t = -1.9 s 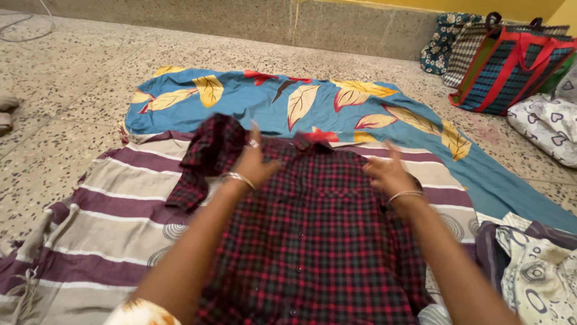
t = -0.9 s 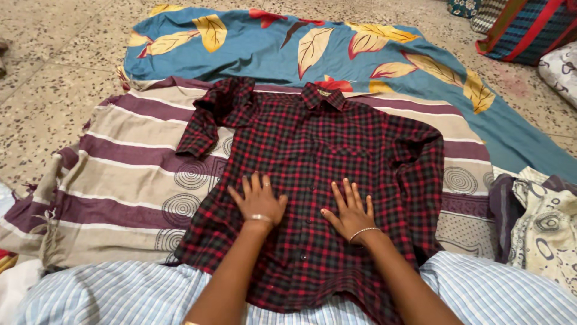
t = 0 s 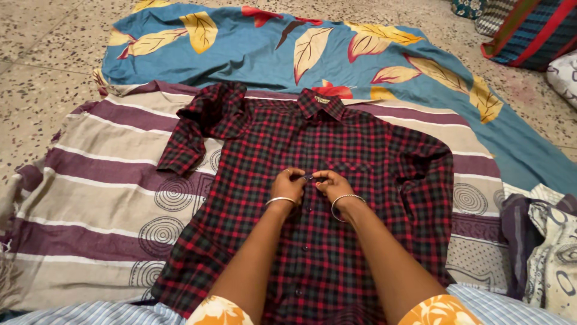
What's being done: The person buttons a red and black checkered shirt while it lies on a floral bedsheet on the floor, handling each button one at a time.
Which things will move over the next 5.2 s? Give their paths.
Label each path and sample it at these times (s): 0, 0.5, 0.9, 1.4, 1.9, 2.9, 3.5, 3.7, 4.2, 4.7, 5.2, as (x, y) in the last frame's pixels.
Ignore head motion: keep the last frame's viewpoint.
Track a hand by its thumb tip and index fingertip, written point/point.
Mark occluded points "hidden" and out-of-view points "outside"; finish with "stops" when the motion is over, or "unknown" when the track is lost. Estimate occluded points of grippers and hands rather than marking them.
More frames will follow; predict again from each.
left hand: (305, 178)/(304, 174) (311, 182)/(311, 182) (310, 180)/(310, 181) (309, 183)/(309, 183) (307, 199)/(301, 185) (300, 239)/(299, 222) (306, 216)/(303, 208) (304, 214)/(302, 213) stops
right hand: (317, 186)/(314, 177) (315, 183)/(316, 181) (317, 182)/(318, 182) (316, 184)/(316, 182) (316, 193)/(312, 174) (309, 231)/(313, 208) (314, 223)/(309, 209) (311, 219)/(310, 210) (312, 215)/(313, 214) (312, 216)/(313, 214) (311, 229)/(307, 211)

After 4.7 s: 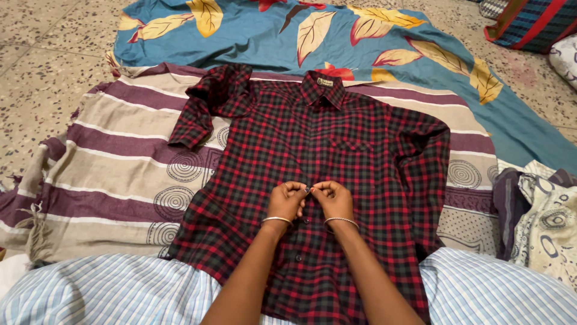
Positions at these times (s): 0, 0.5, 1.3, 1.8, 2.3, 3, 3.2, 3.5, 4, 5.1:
left hand: (306, 188)/(307, 189) (303, 188)/(305, 188) (304, 225)/(301, 223) (303, 220)/(304, 221) stops
right hand: (313, 190)/(314, 188) (312, 202)/(309, 185) (319, 230)/(313, 222) (310, 223)/(313, 220) (310, 223)/(315, 223) (311, 223)/(316, 225) (309, 221)/(313, 222) (310, 220)/(313, 221) (309, 219)/(311, 216) (312, 219)/(314, 222)

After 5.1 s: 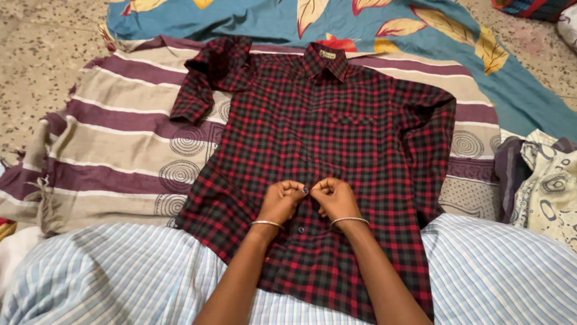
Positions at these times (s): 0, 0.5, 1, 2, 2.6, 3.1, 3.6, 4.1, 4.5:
red and black checkered shirt: (308, 149) (308, 142) (308, 138) (309, 147) (308, 148) (309, 149) (311, 147) (316, 121) (313, 128)
left hand: (305, 190)/(305, 190) (305, 184)/(306, 186) (305, 184)/(305, 185) (303, 187)/(303, 188) (300, 184)/(301, 185) (299, 178)/(299, 178) (232, 151)/(225, 146) (272, 116)/(245, 75) (286, 167)/(274, 133)
right hand: (312, 189)/(314, 193) (311, 184)/(315, 189) (312, 191)/(312, 189) (310, 189)/(311, 191) (309, 187)/(312, 187) (329, 177)/(333, 174) (393, 172)/(402, 176) (411, 108)/(438, 86) (340, 160)/(351, 149)

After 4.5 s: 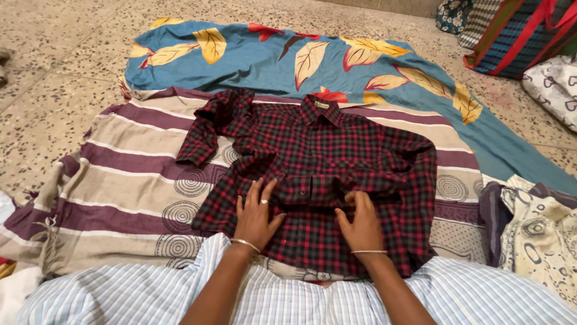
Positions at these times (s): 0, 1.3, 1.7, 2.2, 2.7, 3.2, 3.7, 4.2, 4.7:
left hand: (285, 215)/(274, 183) (310, 230)/(302, 204) (302, 223)/(299, 212) (304, 209)/(303, 210) (306, 209)/(305, 213) (306, 212)/(304, 212) (305, 212)/(305, 213) (307, 214)/(307, 215) (305, 211)/(304, 210)
right hand: (338, 209)/(348, 198) (314, 215)/(317, 176) (315, 230)/(311, 210) (315, 224)/(313, 205) (318, 208)/(317, 208) (315, 212)/(315, 209) stops

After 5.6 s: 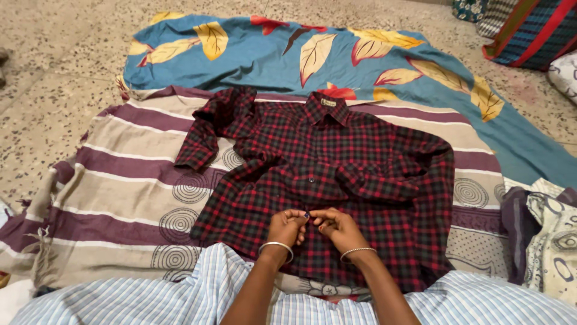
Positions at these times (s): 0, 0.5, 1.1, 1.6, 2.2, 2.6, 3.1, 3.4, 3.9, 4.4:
red and black checkered shirt: (312, 180) (317, 181) (308, 184) (314, 244) (315, 229) (313, 231) (312, 253) (312, 243) (317, 232) (323, 225)
left hand: (306, 216)/(307, 216) (237, 205)/(227, 183) (203, 178)/(202, 179) (164, 267)/(143, 267) (244, 229)/(224, 189) (224, 213)/(228, 198) (218, 239)/(206, 236) (280, 193)/(280, 176) (256, 154)/(249, 148) (278, 116)/(271, 116)
right hand: (320, 228)/(310, 215) (388, 242)/(402, 218) (410, 231)/(405, 211) outside (366, 252)/(378, 221) (407, 237)/(396, 230) (406, 270)/(415, 262) (365, 203)/(371, 191) (390, 153)/(397, 133) (402, 142)/(404, 141)

